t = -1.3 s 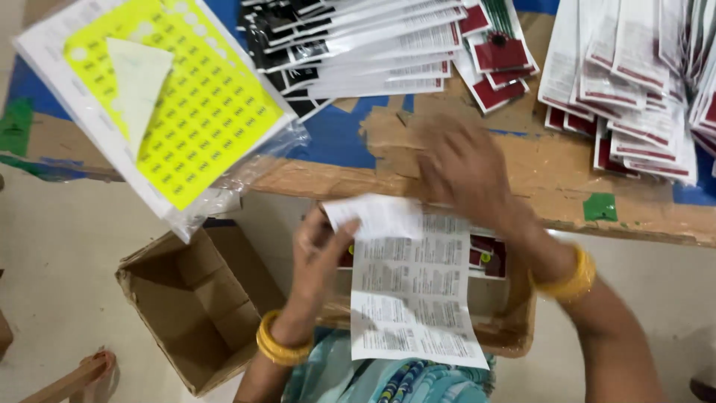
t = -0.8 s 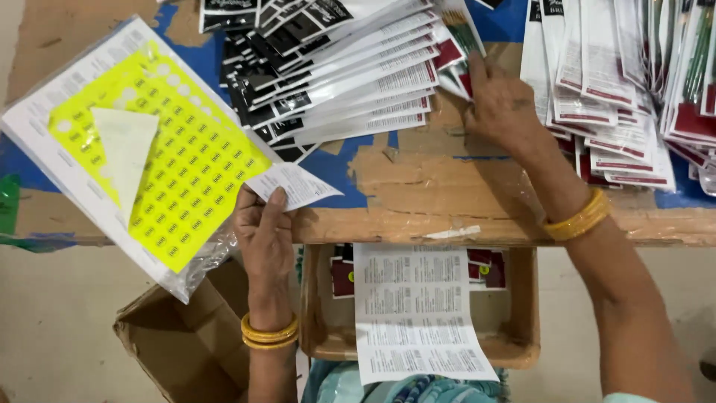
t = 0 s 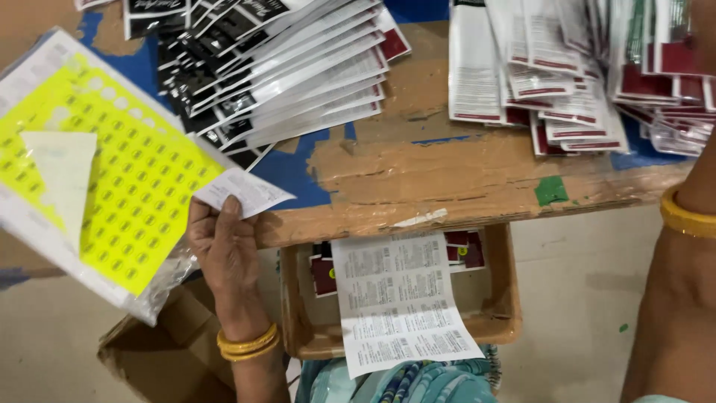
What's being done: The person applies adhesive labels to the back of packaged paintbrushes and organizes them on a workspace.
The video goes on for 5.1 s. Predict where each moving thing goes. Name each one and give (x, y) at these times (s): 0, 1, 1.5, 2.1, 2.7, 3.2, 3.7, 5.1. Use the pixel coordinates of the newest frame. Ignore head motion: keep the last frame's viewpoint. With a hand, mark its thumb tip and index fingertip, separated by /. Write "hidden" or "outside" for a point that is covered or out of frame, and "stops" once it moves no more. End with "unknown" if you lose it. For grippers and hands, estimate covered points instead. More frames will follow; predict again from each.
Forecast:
white adhesive label: (242, 193) (230, 196) (336, 231) (393, 201) (392, 180) (381, 176) (378, 175) (369, 178)
black-and-white paintbrush packet: hidden (285, 76) (366, 181) (384, 191) (373, 180) stops
bunch of maroon packets of green brushes: (677, 39) (616, 85) (616, 85) (616, 85) (616, 85) (616, 85) (616, 85) hidden
left hand: (230, 200)/(220, 182) (216, 206)/(210, 186) (318, 232)/(312, 218) (374, 209)/(372, 192) (361, 182)/(352, 158) (347, 185)/(304, 148) (344, 180)/(302, 150) (398, 211)/(379, 165)
right hand: (544, 44)/(566, 12) (342, 43)/(343, 38) (398, 192)/(381, 156) (421, 225)/(442, 154) (420, 162)/(425, 162) (405, 164)/(411, 161) (404, 165)/(409, 162) (401, 167)/(430, 110)

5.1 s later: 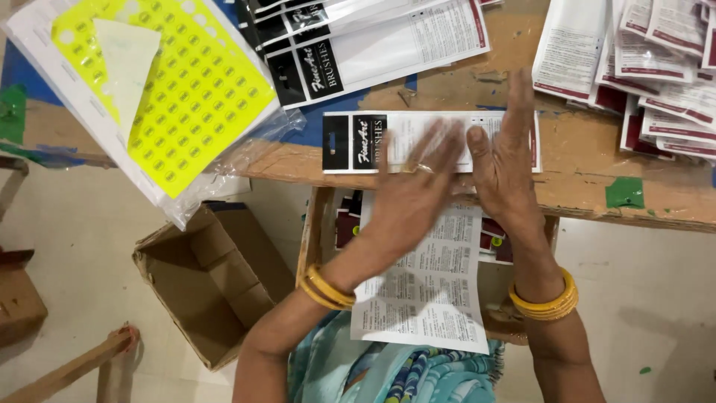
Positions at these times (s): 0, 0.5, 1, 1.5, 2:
white adhesive label: (431, 140) (443, 155) (483, 254) (493, 255) (493, 255)
black-and-white paintbrush packet: (431, 142) (446, 153) (486, 255) (498, 258) (498, 258)
sheet of white printed labels: (421, 272) (421, 272) (419, 259) (399, 258) (404, 259)
left hand: (451, 182)/(444, 128) (385, 211)/(379, 181) (370, 234)/(356, 219) (357, 220)/(354, 215) (367, 233)/(353, 194)
right hand: (468, 133)/(516, 76) (416, 198)/(439, 125) (468, 289)/(467, 252) (431, 212)/(429, 198) (383, 231)/(377, 217)

